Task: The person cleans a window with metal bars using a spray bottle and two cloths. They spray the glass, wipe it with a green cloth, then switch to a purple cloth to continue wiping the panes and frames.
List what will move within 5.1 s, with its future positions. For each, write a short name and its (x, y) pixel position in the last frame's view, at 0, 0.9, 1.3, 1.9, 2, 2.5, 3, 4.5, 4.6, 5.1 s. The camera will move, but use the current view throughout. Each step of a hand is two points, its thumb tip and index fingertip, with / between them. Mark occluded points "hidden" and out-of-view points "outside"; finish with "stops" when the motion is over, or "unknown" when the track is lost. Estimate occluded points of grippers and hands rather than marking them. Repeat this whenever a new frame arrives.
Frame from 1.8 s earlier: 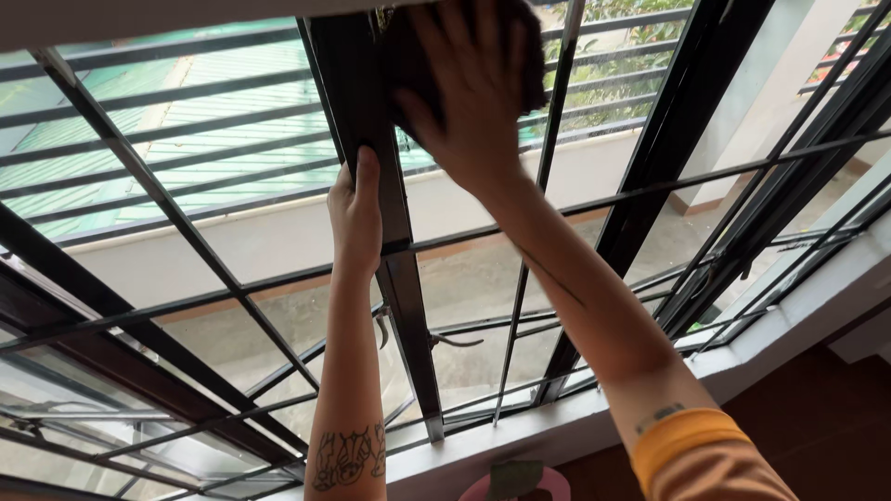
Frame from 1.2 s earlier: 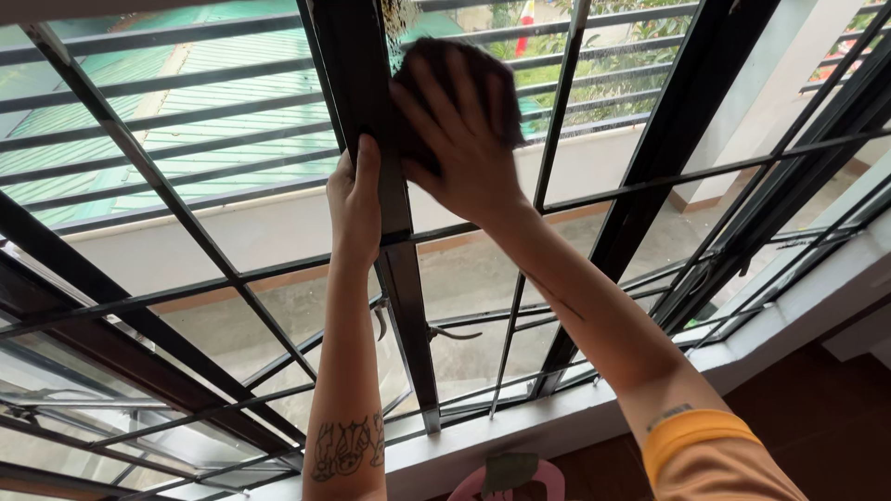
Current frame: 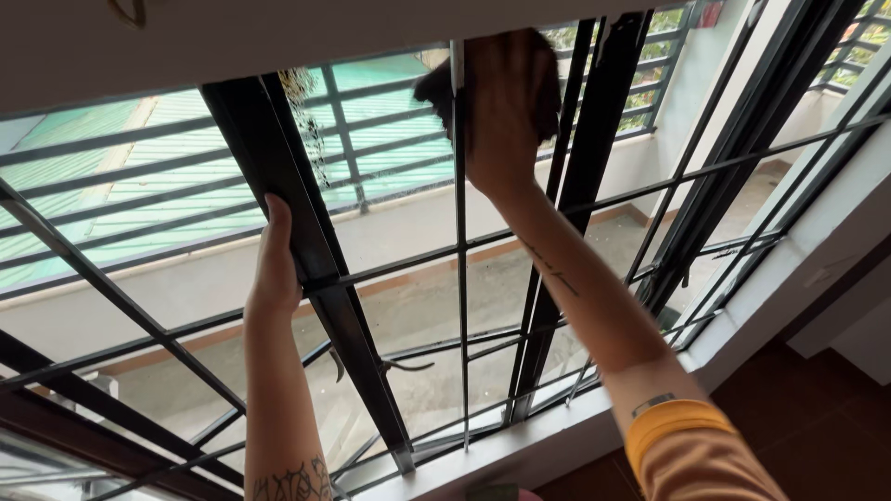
purple cloth: (494, 90) (497, 95) (505, 128) (520, 94) (508, 102) (569, 162) (516, 221) (510, 208) (509, 200) (486, 239)
left hand: (272, 197)/(315, 200) (268, 200)/(320, 198) (262, 202)/(320, 200) (248, 202)/(306, 195) (247, 202)/(303, 191) (269, 186)/(319, 174) (274, 198)/(325, 190) (251, 191)/(310, 181) (257, 196)/(313, 186) (253, 206)/(303, 185)
right hand: (452, 112)/(467, 57) (448, 154)/(456, 60) (472, 184)/(460, 108) (473, 132)/(507, 39) (462, 144)/(489, 55) (534, 182)/(538, 152) (479, 243)/(513, 211) (470, 224)/(511, 186) (466, 209)/(521, 177) (453, 257)/(474, 220)

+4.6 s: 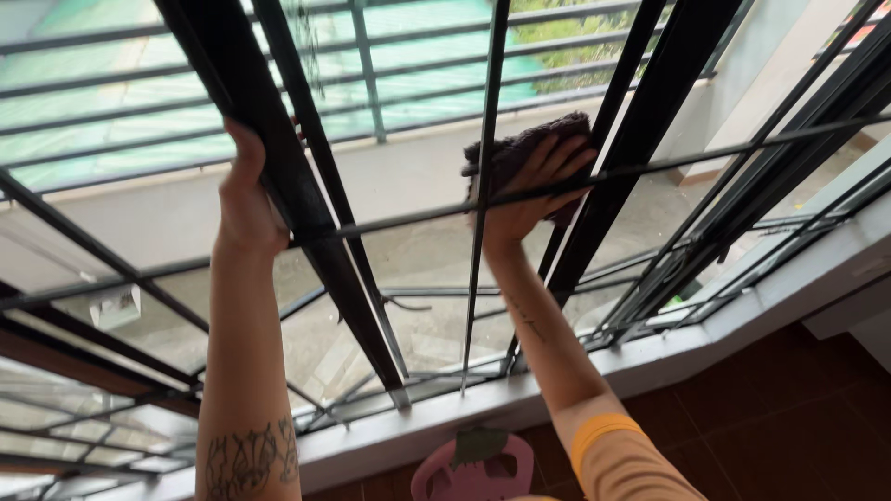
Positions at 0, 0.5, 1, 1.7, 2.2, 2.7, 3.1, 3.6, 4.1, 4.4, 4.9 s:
purple cloth: (532, 164) (499, 204) (467, 131) (514, 233) (512, 263) (460, 240) (471, 181) (425, 264) (417, 126) (426, 263) (396, 102)
black-framed casement window: (452, 216) (455, 217) (438, 216) (463, 213) (461, 206) (463, 210) (469, 214) (471, 209) (464, 210) (475, 209) (461, 211)
left hand: (229, 125)/(304, 119) (225, 137)/(294, 117) (211, 149)/(274, 117) (233, 113)/(310, 111) (236, 116)/(281, 88) (324, 254)/(330, 236) (356, 205)/(363, 195) stops
right hand: (481, 169)/(551, 139) (460, 219)/(489, 181) (415, 158)/(458, 96) (483, 256)/(466, 229) (510, 272)/(479, 272) (446, 254)/(429, 237) (427, 191)/(474, 157) (399, 284)/(389, 263) (378, 166)/(384, 119) (405, 277)/(392, 255) (350, 135)/(347, 84)

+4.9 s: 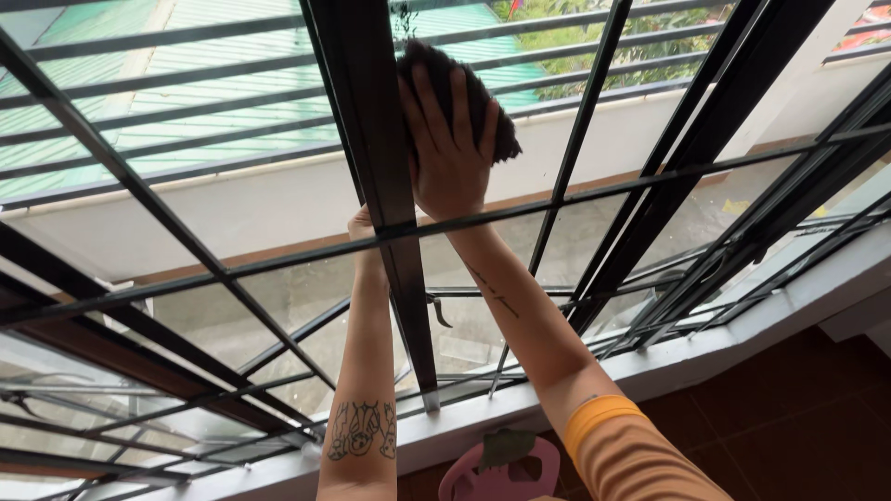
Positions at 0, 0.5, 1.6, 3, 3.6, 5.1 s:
purple cloth: (452, 106) (538, 144) (516, 242) (468, 313) (545, 268) (548, 238)
black-framed casement window: (508, 216) (514, 211) (506, 194) (499, 210) (507, 204) (513, 212)
left hand: (397, 209)/(395, 198) (385, 203)/(398, 192) (336, 218)/(391, 203) (381, 289)/(364, 263) (474, 283)/(476, 253) (474, 280)/(469, 239)
right hand: (403, 139)/(404, 88) (497, 151)/(548, 112) (486, 236)/(531, 220) (470, 328)/(456, 321) (526, 284)/(514, 253) (531, 246)/(522, 215)

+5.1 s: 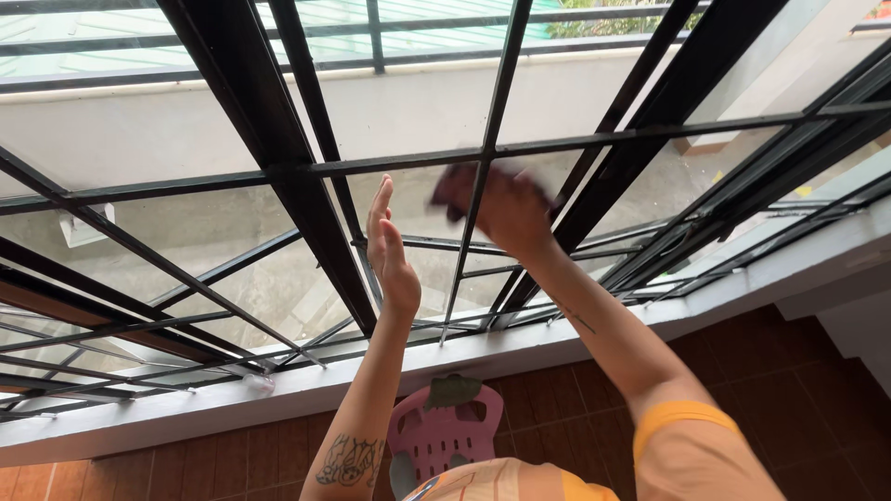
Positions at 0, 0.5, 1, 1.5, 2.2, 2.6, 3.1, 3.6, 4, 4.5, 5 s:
purple cloth: (484, 195) (511, 128) (472, 231) (470, 193) (502, 93) (414, 196) (428, 260) (403, 258) (386, 163) (425, 181) (525, 100)
black-framed casement window: (452, 164) (458, 161) (460, 169) (465, 165) (478, 178) (473, 181) (470, 178) (484, 176) stops
left hand: (380, 223)/(388, 182) (389, 213)/(391, 183) (448, 247)/(450, 238) (473, 208)/(471, 177) (543, 153)/(529, 92) (473, 216)/(431, 182) (428, 276)/(435, 260) (442, 261)/(411, 247) (438, 153)/(426, 138) (447, 168)/(422, 161) (514, 119)/(496, 80)
right hand: (467, 202)/(461, 168) (454, 157)/(469, 116) (479, 252)/(446, 240) (523, 218)/(505, 212) (544, 226)/(532, 220) (539, 247)/(528, 245) (539, 269)/(527, 263) (549, 270)/(536, 265) (577, 273)/(565, 268) (575, 266)/(562, 262) (619, 264)/(604, 263)

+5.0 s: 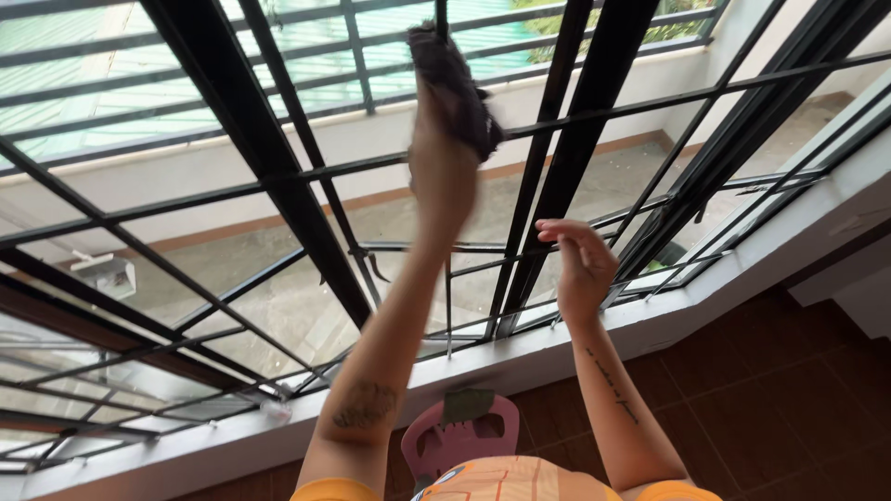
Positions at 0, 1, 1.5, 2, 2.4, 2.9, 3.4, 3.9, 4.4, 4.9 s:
purple cloth: (454, 92) (429, 121) (448, 152) (451, 135) (510, 151) (531, 132) (568, 124) (451, 134) (448, 188) (442, 197)
left hand: (446, 108)/(428, 78) (449, 134)/(434, 119) (480, 186)/(478, 161) (382, 139)/(384, 123) (317, 164)/(325, 153) (348, 175)/(360, 172) (304, 189)/(328, 177) (261, 202)/(291, 183) (306, 193)/(340, 182) (353, 209)/(383, 202)
right hand: (563, 229)/(548, 227) (525, 149)/(515, 137) (462, 159)/(463, 124) (408, 142)/(452, 111) (495, 143)/(511, 126) (507, 132)/(513, 112) (567, 132)/(564, 114) (423, 142)/(428, 122) (442, 183)/(449, 164) (445, 194)/(457, 176)

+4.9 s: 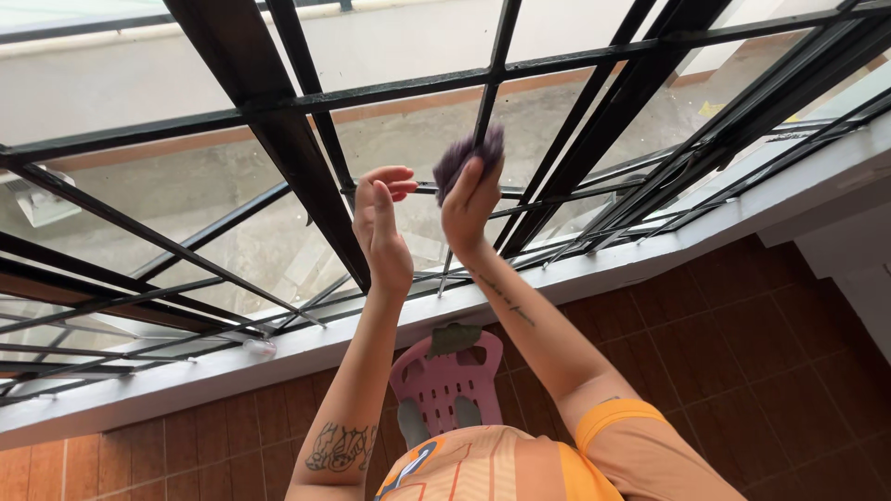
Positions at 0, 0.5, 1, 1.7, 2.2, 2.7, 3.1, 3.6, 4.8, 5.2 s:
purple cloth: (468, 161) (530, 195) (484, 223) (474, 243) (461, 293) (446, 365) (456, 394) (442, 371) (346, 367) (325, 359)
pink plastic chair: (447, 388) (447, 388) (447, 388) (447, 388) (447, 388) (447, 388) (447, 388) (447, 388) (412, 385) (411, 388)
green cloth: (454, 338) (454, 338) (454, 338) (454, 338) (454, 338) (454, 338) (454, 338) (454, 338) (392, 333) (397, 341)
left hand: (374, 183)/(406, 172) (397, 195)/(421, 190) (395, 216)/(421, 214) (448, 244)/(455, 225) (420, 280)/(429, 269) (413, 352)/(417, 335) (436, 387)/(438, 368) (428, 369)/(422, 354) (333, 368)/(325, 358) (312, 358)/(306, 348)
right hand: (473, 160)/(485, 136) (525, 204)/(531, 190) (477, 225)/(477, 215) (506, 227)/(486, 214) (497, 298)/(476, 252) (477, 373)/(461, 329) (477, 391)/(466, 368) (480, 343)/(472, 330) (407, 314)/(410, 302) (414, 316)/(416, 300)

